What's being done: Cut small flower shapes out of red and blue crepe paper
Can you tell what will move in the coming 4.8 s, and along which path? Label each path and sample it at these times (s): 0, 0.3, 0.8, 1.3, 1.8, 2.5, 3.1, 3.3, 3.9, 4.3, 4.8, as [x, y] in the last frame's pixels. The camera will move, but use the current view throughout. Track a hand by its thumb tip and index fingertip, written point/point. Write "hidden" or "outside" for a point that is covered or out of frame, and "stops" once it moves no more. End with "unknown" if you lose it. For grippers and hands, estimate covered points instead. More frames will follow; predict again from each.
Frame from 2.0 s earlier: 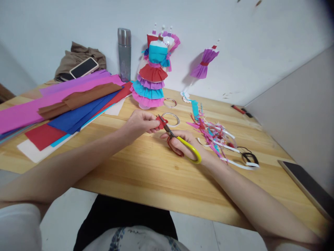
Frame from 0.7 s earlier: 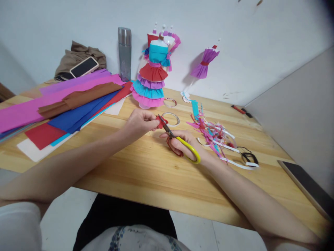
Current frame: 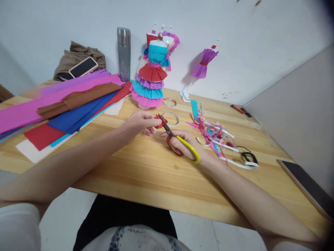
left hand: [162, 123]/[159, 127] [162, 124]/[159, 127] [159, 125]/[156, 128] [156, 125]/[154, 129] [155, 125]/[154, 129] [160, 123]/[158, 127] [162, 124]/[159, 127] [161, 120]/[158, 125] [159, 122]/[158, 125] stops

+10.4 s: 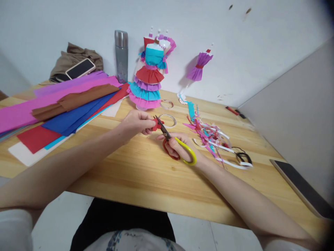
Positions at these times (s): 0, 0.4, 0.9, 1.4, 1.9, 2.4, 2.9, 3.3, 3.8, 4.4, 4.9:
left hand: [155, 124]/[154, 128] [156, 122]/[155, 125] [156, 124]/[153, 127] [156, 125]/[153, 128] [155, 125]/[152, 128] [160, 121]/[156, 126] [157, 124]/[154, 127] [155, 124]/[153, 127] [156, 118]/[155, 124] [159, 117]/[156, 124] [156, 122]/[153, 126]

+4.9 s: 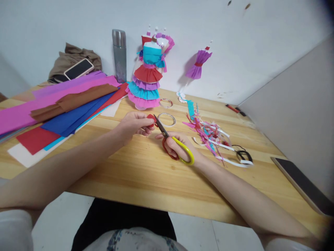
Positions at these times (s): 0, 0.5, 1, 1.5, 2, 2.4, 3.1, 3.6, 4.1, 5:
left hand: [155, 121]/[152, 126] [156, 123]/[153, 127] [155, 124]/[152, 128] [155, 124]/[152, 127] [153, 124]/[150, 127] [155, 113]/[154, 121] [153, 114]/[153, 124] [154, 121]/[151, 125] stops

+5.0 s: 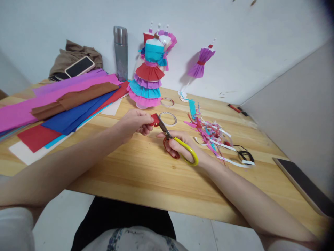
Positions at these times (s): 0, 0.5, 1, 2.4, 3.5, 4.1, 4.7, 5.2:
right hand: [166, 140]/[156, 138] [167, 139]/[156, 142] [167, 139]/[156, 141] [167, 139]/[157, 143] [171, 141]/[159, 143] stops

